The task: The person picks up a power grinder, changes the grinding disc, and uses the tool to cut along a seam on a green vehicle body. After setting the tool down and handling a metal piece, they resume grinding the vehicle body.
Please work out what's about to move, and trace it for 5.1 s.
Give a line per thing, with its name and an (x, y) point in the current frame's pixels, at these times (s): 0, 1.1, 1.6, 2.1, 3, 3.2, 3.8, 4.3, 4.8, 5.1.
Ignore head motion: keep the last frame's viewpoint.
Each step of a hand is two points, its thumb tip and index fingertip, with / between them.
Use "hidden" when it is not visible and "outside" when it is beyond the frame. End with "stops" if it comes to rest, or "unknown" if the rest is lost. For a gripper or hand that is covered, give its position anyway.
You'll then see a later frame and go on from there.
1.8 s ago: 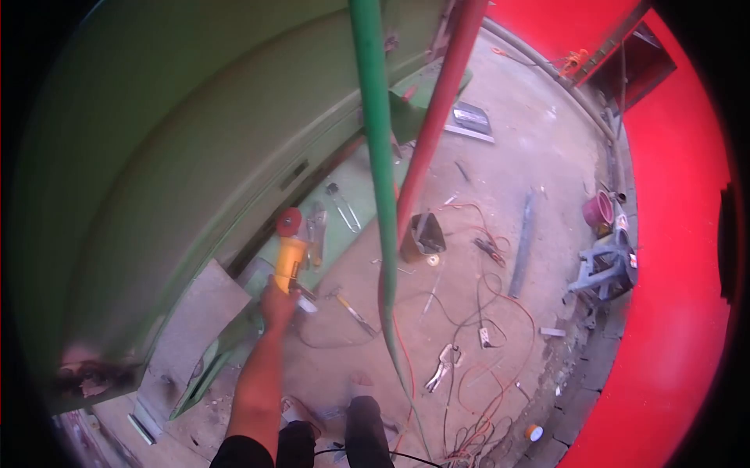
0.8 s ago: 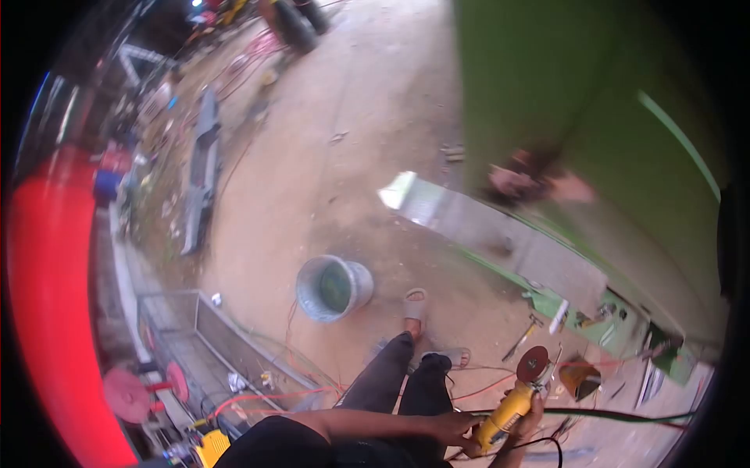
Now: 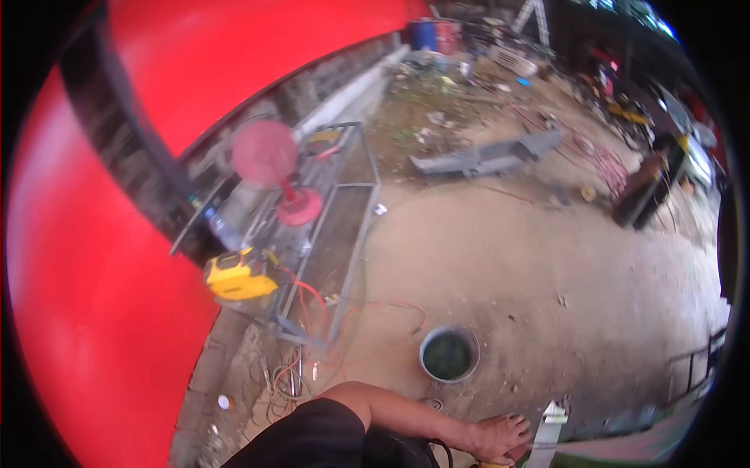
yellow angle grinder: (492, 464) outside outside outside outside outside outside outside outside outside
red sanding disc: (520, 447) hidden outside outside outside outside outside outside outside outside
left hand: (508, 456)/(528, 433) outside outside outside unknown
right hand: (521, 449)/(494, 439) outside outside outside outside outside outside outside outside outside

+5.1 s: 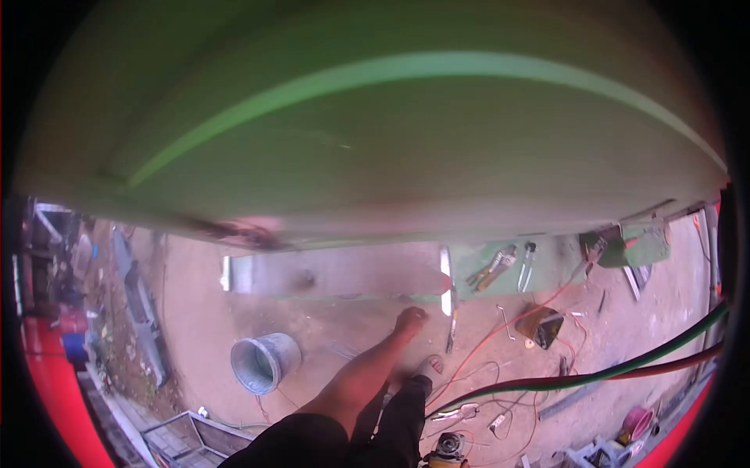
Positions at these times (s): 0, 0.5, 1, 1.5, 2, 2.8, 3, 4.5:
yellow angle grinder: (446, 459) (462, 452) (458, 454) (454, 458) (451, 453) (450, 443) (448, 441) outside
gray cutting disc: hidden (351, 297) (353, 298) (366, 306) (310, 319) (299, 289) (296, 297) outside
left hand: (427, 316)/(424, 313) (346, 296)/(348, 302) (352, 292)/(353, 300) (368, 312)/(370, 320) (320, 325)/(319, 334) (305, 293)/(305, 303) (301, 297)/(302, 308) outside
right hand: (466, 458)/(438, 454) (483, 448)/(452, 445) (479, 453)/(449, 448) (474, 456)/(445, 450) (470, 455)/(443, 450) (469, 450)/(440, 445) (469, 449)/(439, 444) outside

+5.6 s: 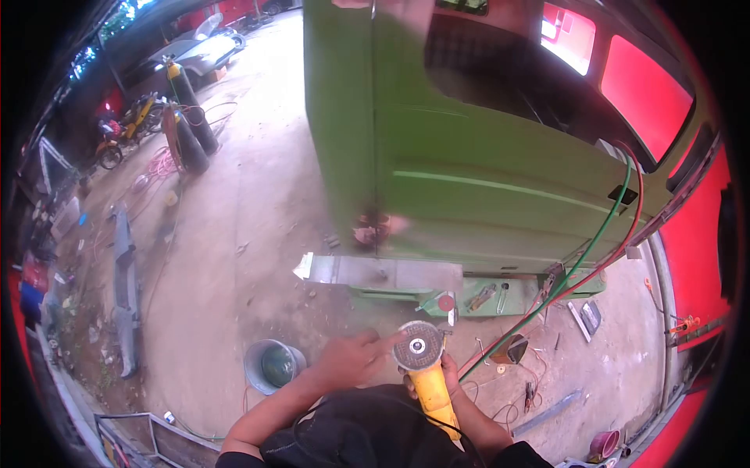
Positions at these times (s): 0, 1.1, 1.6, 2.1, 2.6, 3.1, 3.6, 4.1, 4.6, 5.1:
yellow angle grinder: (432, 393) (404, 347) (407, 347) (400, 351) (397, 353) (397, 354) (400, 351) (402, 351) (413, 259) (291, 224)
gray cutting disc: (418, 345) (377, 301) (384, 303) (374, 308) (369, 311) (370, 310) (373, 308) (380, 312) (420, 194) (301, 160)
left hand: (385, 355)/(402, 330) (367, 300)/(384, 282) (378, 296)/(384, 288) (367, 300)/(371, 290) (366, 307)/(375, 293) (365, 316)/(371, 302) (373, 315)/(379, 286) (373, 334)/(393, 287) (396, 310)/(389, 258) (293, 253)/(310, 231)
right hand: (446, 345)/(407, 354) (402, 301)/(371, 319) (408, 305)/(376, 323) (400, 309)/(369, 329) (396, 310)/(366, 331) (397, 310)/(367, 331) (400, 308)/(370, 328) (402, 309)/(372, 330) (407, 247)/(449, 216) (304, 307)/(288, 271)

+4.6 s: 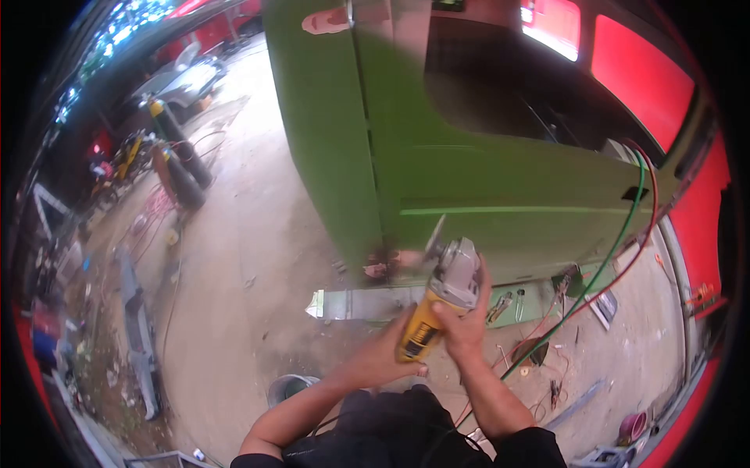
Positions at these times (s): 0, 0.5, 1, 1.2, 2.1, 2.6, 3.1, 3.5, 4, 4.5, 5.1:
yellow angle grinder: (434, 311) (298, 288) (277, 293) (329, 311) (362, 302) stops
gray cutting disc: (434, 240) (297, 216) (269, 217) (346, 272) (378, 284) (382, 280) stops
left hand: (420, 363)/(407, 309) (306, 322)/(319, 291) (287, 313)/(293, 286) (329, 338)/(322, 305) (345, 313)/(351, 291) (350, 312)/(355, 288) stops
right hand: (427, 306)/(467, 259) (325, 368)/(304, 340) (312, 356)/(295, 331) (337, 342)/(342, 320) (363, 294)/(358, 299) stops

